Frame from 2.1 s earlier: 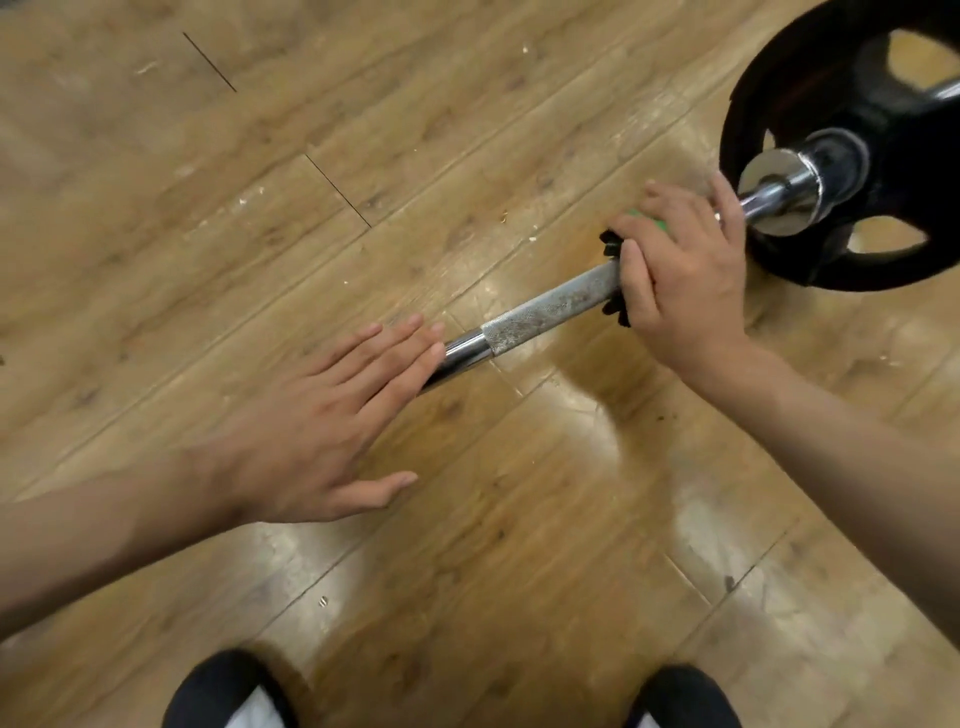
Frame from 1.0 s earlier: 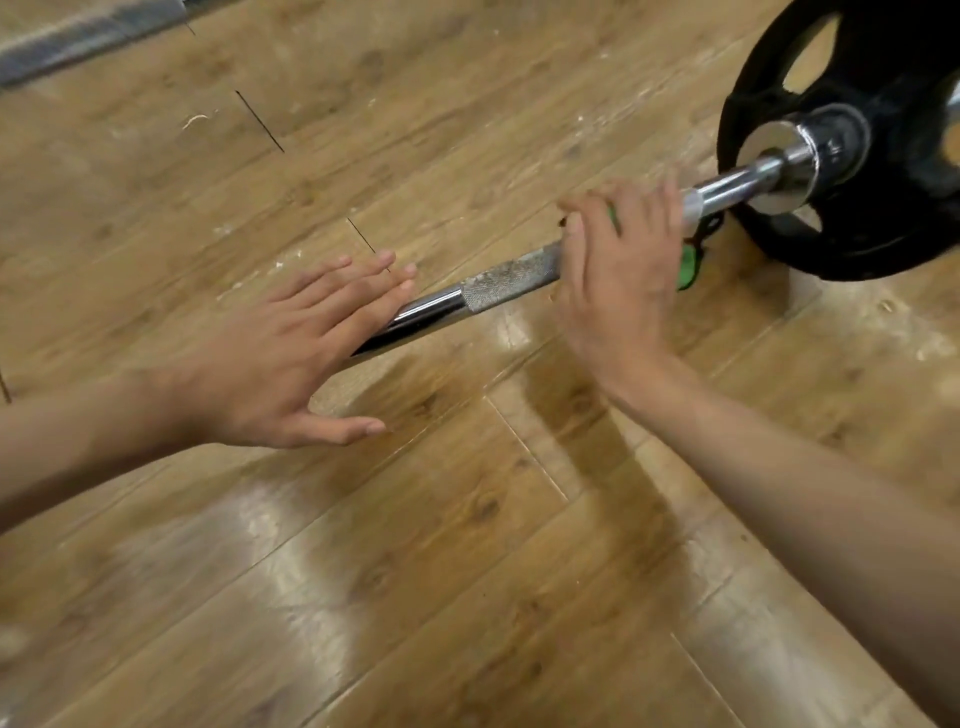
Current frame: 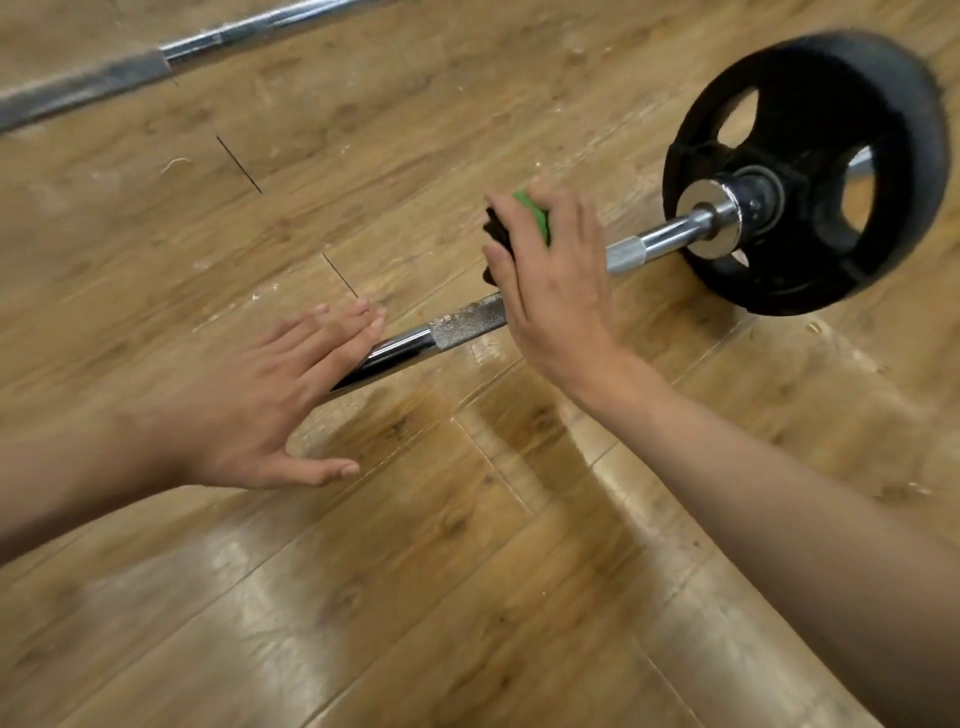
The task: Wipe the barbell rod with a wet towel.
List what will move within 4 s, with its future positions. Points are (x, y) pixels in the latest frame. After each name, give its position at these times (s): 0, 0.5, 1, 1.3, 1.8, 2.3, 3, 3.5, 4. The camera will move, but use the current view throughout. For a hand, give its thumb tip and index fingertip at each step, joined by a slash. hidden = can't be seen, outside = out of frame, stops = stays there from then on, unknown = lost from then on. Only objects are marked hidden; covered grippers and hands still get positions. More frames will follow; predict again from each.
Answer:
green towel with black trim: (523, 225) (647, 296) (775, 325) (738, 397) (789, 425) (794, 526) (900, 395) (889, 395) (841, 325)
chrome barbell with thick black plate: (442, 333) (478, 409) (599, 437) (625, 479) (661, 530) (712, 612) (685, 572) (659, 530) (610, 450)
left hand: (368, 452)/(378, 313) (400, 555)/(415, 400) (543, 563)/(579, 427) (577, 597)/(603, 471) (606, 672)/(635, 538) outside/(680, 626) outside/(657, 592) (568, 671)/(632, 536) (532, 558)/(583, 432)
right hand: (497, 228)/(504, 194) (614, 295)/(620, 282) (741, 324)/(750, 307) (724, 411)/(722, 365) (796, 418)/(776, 399) (817, 501)/(791, 490) (884, 421)/(866, 382) (877, 405)/(898, 336) (808, 319)/(820, 265)

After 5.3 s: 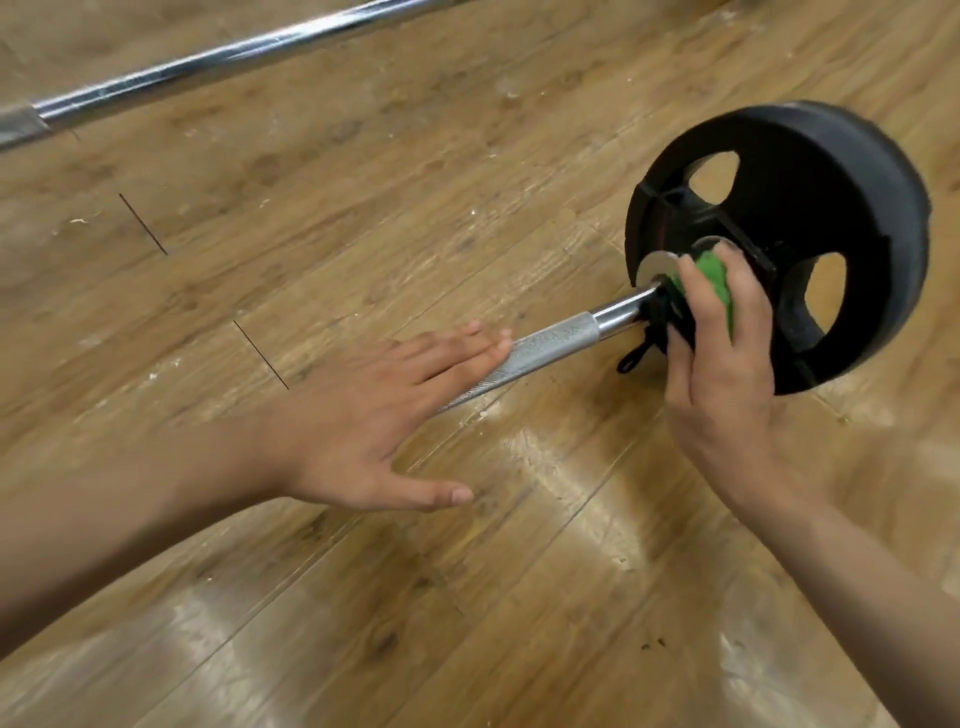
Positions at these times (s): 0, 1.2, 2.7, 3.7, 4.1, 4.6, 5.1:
green towel with black trim: (708, 285) (890, 482) outside outside outside (836, 674) outside
chrome barbell with thick black plate: (510, 362) (669, 582) outside outside outside (731, 712) (539, 638)
left hand: (478, 483)/(503, 331) outside/(662, 657) outside outside outside outside/(716, 715) outside/(718, 470)
right hand: (677, 320)/(688, 259) (854, 525)/(859, 449) outside/(941, 667) outside outside/(840, 686) (832, 691)/(827, 616) outside

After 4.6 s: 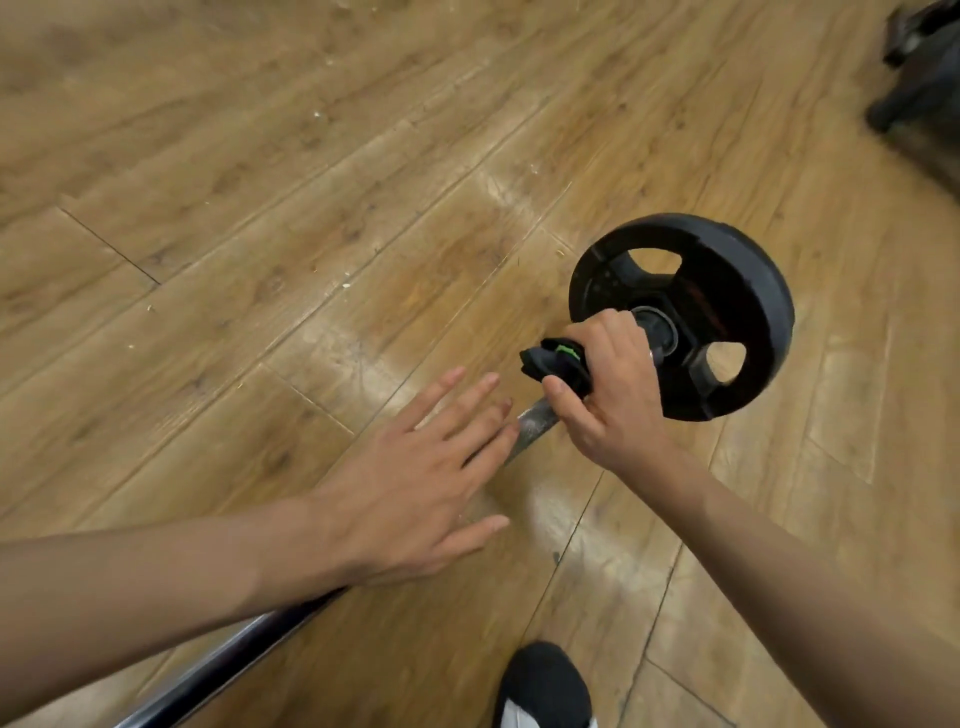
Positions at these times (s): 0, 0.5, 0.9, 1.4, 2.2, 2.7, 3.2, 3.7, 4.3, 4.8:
green towel with black trim: (561, 360) (667, 238) (749, 194) (678, 220) (688, 241) (679, 244) (670, 246) (662, 249) (652, 255) (645, 260)
chrome barbell with thick black plate: (525, 429) (403, 419) (403, 419) (403, 419) (441, 375) (454, 375) (447, 377) (447, 362) (436, 352) (435, 353)
left hand: (514, 507)/(508, 409) (533, 320)/(478, 221) (661, 247)/(606, 138) (737, 225)/(725, 143) (739, 271)/(729, 184) (737, 282)/(737, 216) (732, 275)/(732, 207) (710, 235)/(708, 177) (696, 210)/(693, 162) (702, 216)/(702, 160)
right hand: (551, 352)/(563, 344) (648, 244)/(654, 190) (763, 192)/(740, 157) (695, 213)/(676, 192) (677, 259)/(653, 230) (673, 241)/(642, 212) (661, 227)/(637, 229) (679, 241)/(646, 216) (642, 209)/(609, 226) (645, 206)/(617, 217)

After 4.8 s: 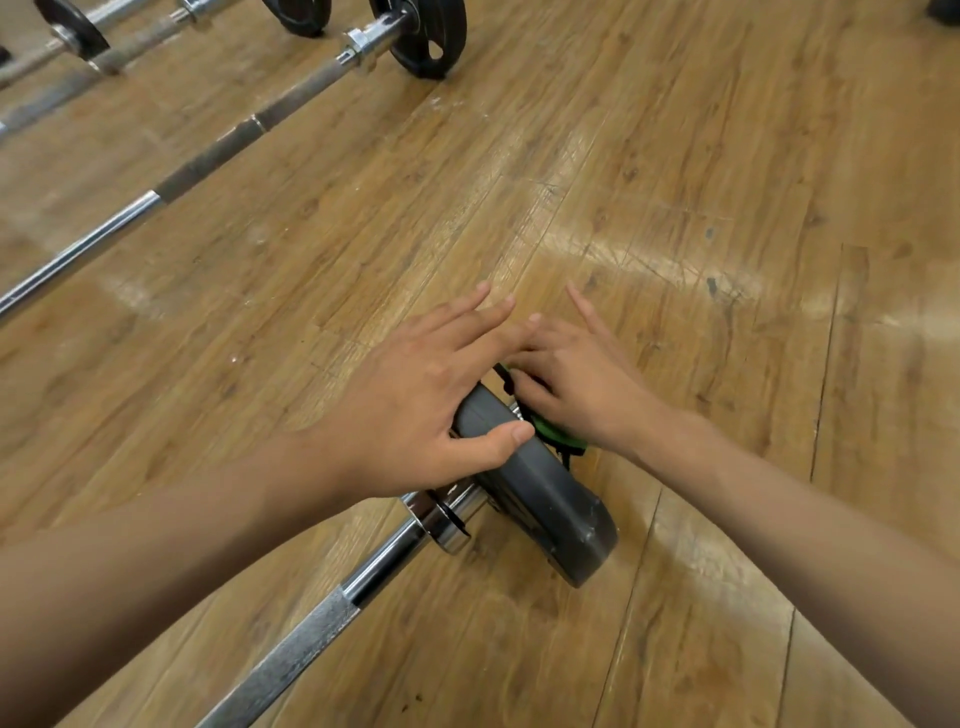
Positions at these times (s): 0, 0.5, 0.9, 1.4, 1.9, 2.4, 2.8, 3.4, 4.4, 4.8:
green towel with black trim: (552, 426) (526, 391) (523, 406) (541, 388) (579, 411) (682, 538) (603, 425) (616, 449) hidden hidden
chrome barbell with thick black plate: (338, 609) (329, 627) (326, 633) (436, 545) (537, 509) (564, 524) (600, 550) (568, 540) (397, 623) (412, 660)
left hand: (526, 418)/(530, 318) (533, 426)/(531, 326) (538, 437)/(535, 327) (540, 405)/(438, 306) (655, 550)/(535, 371) (685, 554)/(574, 379) (702, 616)/(617, 423) (680, 612)/(600, 408) (587, 501)/(540, 332) (628, 587)/(582, 388)
right hand: (514, 371)/(509, 376) (528, 406)/(517, 391) (532, 413)/(516, 393) (551, 418)/(523, 376) (590, 435)/(566, 413) (576, 436)/(570, 442) (598, 478)/(560, 445) (622, 491)/(586, 452) (564, 420)/(552, 428) (585, 467)/(552, 447)

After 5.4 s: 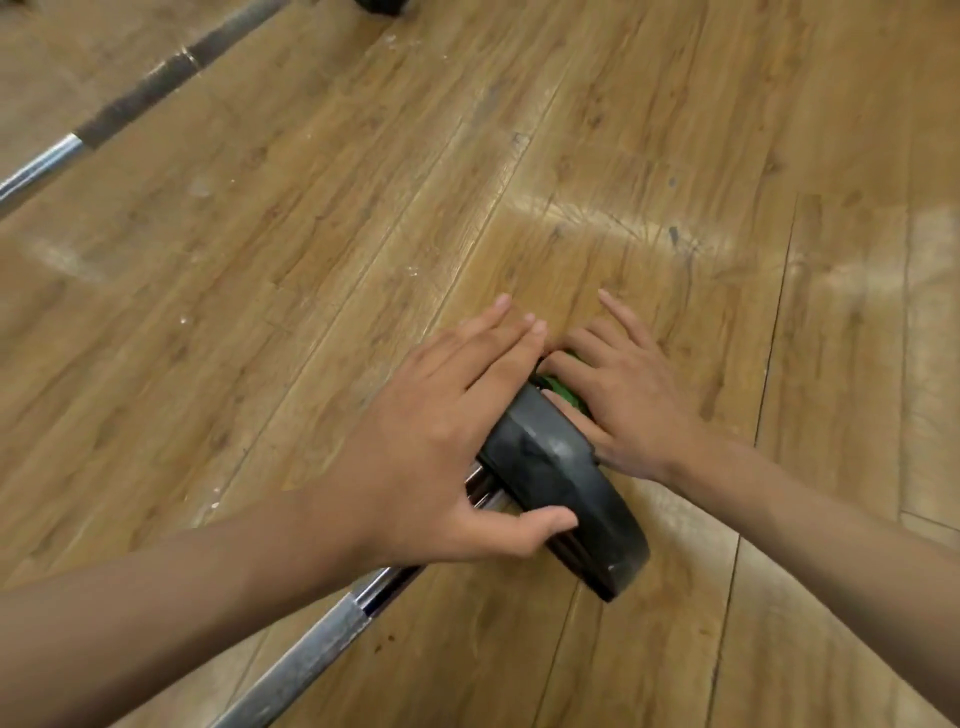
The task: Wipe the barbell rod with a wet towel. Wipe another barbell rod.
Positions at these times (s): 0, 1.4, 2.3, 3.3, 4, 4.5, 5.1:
green towel with black trim: (561, 392) hidden hidden outside outside outside outside
chrome barbell with thick black plate: (367, 597) (546, 494) (546, 494) hidden hidden hidden hidden
chrome barbell with small black plate: (78, 141) (78, 141) (78, 141) (78, 141) outside outside outside

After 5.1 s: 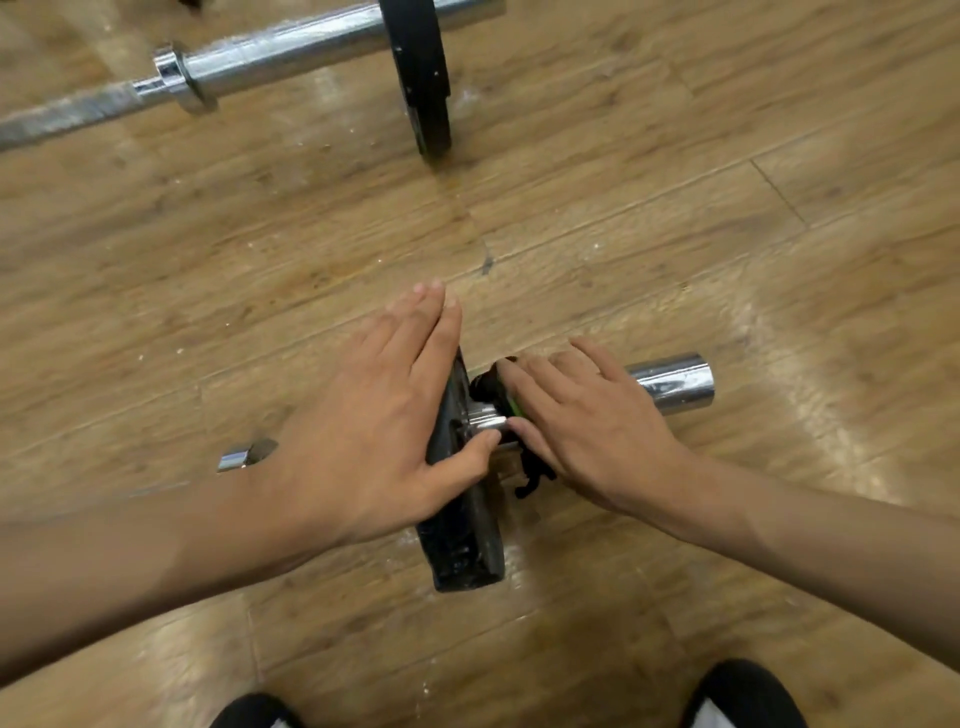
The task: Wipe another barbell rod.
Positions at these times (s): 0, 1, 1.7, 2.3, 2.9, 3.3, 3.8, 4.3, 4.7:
green towel with black trim: (513, 405) (513, 391) (530, 386) (499, 380) (524, 409) (505, 396) (555, 338) (590, 312) (627, 329)
chrome barbell with small black plate: (454, 432) (452, 431) (449, 422) (446, 412) (443, 406) (427, 401) (430, 364) (433, 346) (444, 375)
left hand: (497, 424)/(449, 300) (481, 423)/(455, 312) (481, 410)/(455, 295) (477, 383)/(461, 292) (470, 365)/(451, 277) (458, 326)/(434, 242) (460, 341)/(444, 244) (473, 303)/(451, 236) (479, 369)/(457, 287)
right hand: (518, 412)/(520, 367) (505, 406)/(512, 366) (512, 398)/(516, 363) (479, 398)/(475, 340) (531, 400)/(513, 344) (512, 374)/(493, 324) (546, 347)/(532, 297) (600, 289)/(594, 256) (621, 312)/(627, 291)

